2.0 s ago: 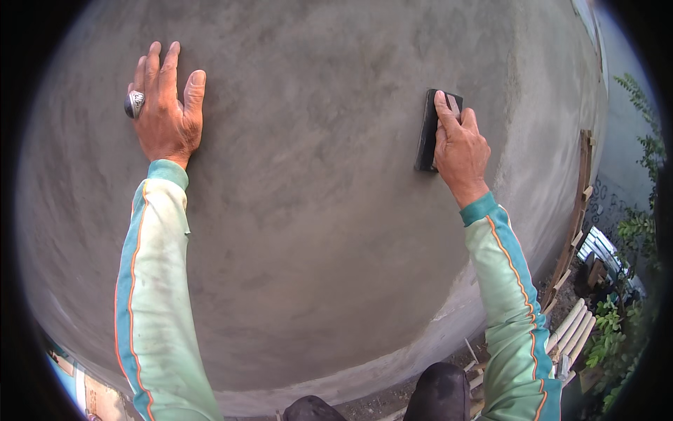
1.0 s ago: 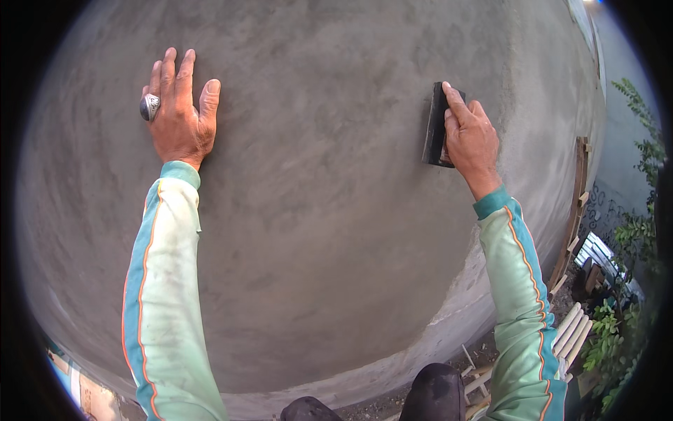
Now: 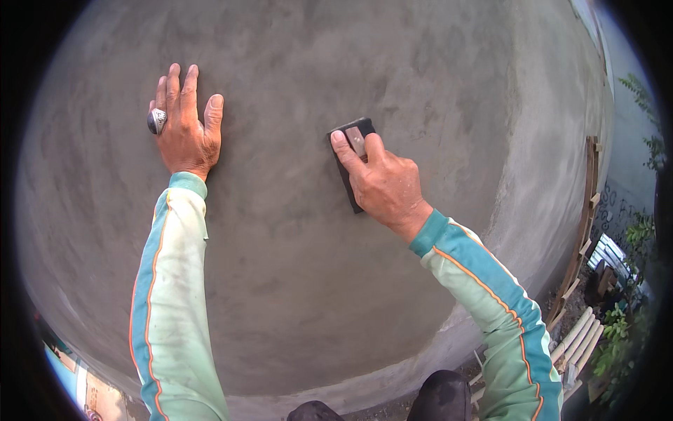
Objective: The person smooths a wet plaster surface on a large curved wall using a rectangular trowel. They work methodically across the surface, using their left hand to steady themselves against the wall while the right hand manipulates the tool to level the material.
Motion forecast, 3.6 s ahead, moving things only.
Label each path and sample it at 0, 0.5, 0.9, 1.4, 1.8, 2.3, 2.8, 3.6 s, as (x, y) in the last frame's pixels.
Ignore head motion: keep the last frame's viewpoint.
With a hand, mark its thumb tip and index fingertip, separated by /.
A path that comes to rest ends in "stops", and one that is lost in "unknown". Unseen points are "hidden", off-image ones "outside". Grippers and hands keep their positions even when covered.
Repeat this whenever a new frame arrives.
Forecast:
black rectangular trowel with wooden handle: (357, 165) (411, 143) (455, 149) (460, 196) (438, 214) (476, 132) (453, 143) (447, 101)
right hand: (366, 133)/(346, 108) (423, 128)/(413, 104) (457, 146)/(459, 125) (460, 195)/(462, 172) (451, 192)/(451, 168) (472, 130)/(471, 106) (457, 122)/(451, 99) (448, 94)/(442, 72)

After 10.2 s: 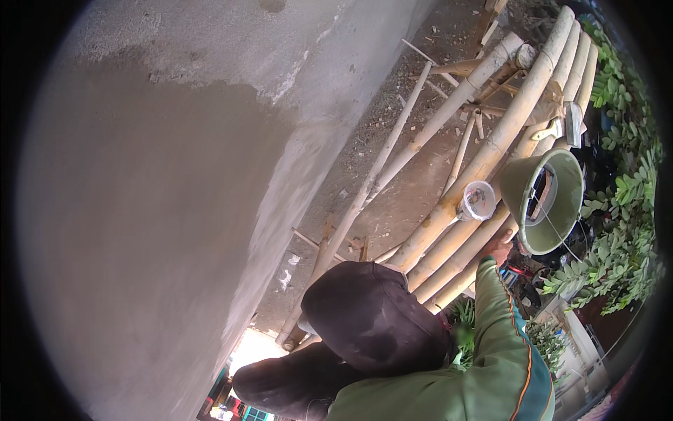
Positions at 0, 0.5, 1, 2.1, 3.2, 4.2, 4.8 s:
right hand: (510, 229)/(505, 242) (510, 224)/(506, 239) (492, 189)/(495, 201) (401, 151)/(417, 134) (365, 239)/(369, 207) (384, 191)/(373, 150) (390, 201)/(397, 162)

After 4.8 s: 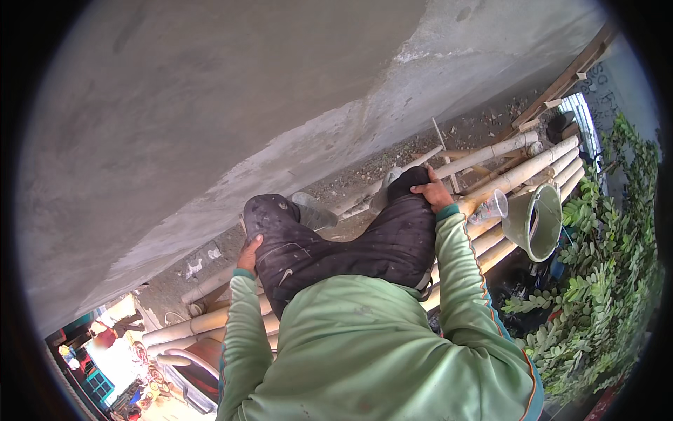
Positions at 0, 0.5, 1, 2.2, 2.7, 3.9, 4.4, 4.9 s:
black rectangular trowel with wooden handle: hidden hidden hidden hidden hidden (538, 219) (538, 219) (558, 188)
left hand: (260, 236)/(261, 231) (258, 235)/(262, 231) (257, 233)/(253, 233) (294, 214)/(281, 199) (293, 213)/(280, 197) (241, 246)/(228, 241) (239, 261)/(226, 256) (263, 280)/(250, 277)
right hand: (412, 189)/(428, 165) (451, 203)/(453, 176) (394, 252)/(462, 149) (371, 197)/(377, 177) (369, 195)/(376, 177) (537, 209)/(532, 207) (551, 188)/(547, 196) (530, 197)/(540, 197)

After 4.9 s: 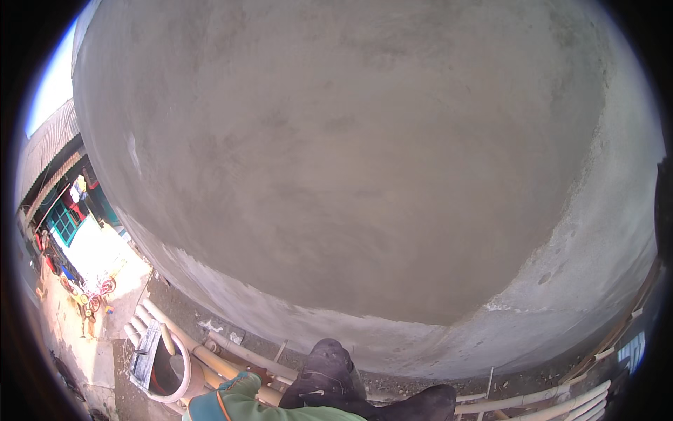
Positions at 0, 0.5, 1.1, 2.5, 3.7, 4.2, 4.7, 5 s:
black rectangular trowel with wooden handle: (552, 414) (579, 359) (298, 48) (345, 139) (371, 116) (330, 140) (304, 143) (303, 62)
right hand: outside (581, 362)/(593, 346) (327, 62)/(312, 36) (387, 150)/(368, 132) (407, 132)/(389, 101) (359, 145)/(336, 121) (322, 142)/(302, 131) (331, 55)/(316, 40)

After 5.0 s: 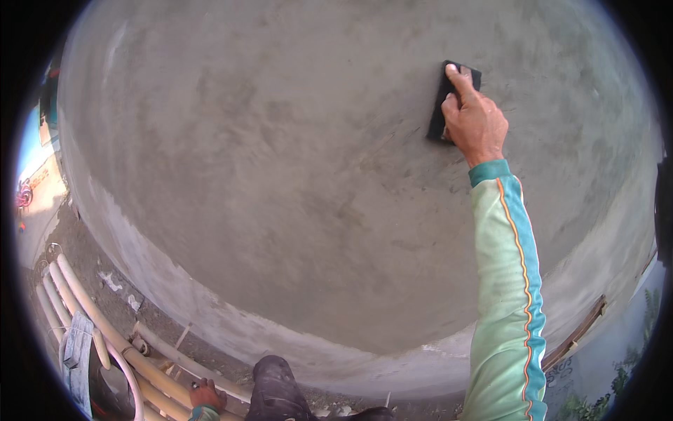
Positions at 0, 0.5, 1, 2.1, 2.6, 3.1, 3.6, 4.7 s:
black rectangular trowel with wooden handle: (453, 103) (447, 103) (521, 112) (473, 98) (492, 43) (459, 32) (389, 21) (275, 47)
right hand: (458, 105)/(453, 79) (454, 98)/(443, 71) (527, 108)/(529, 87) (489, 78)/(479, 54) (493, 35)/(488, 15) (459, 24)/(453, 5) (390, 11)/outside (261, 50)/(257, 34)

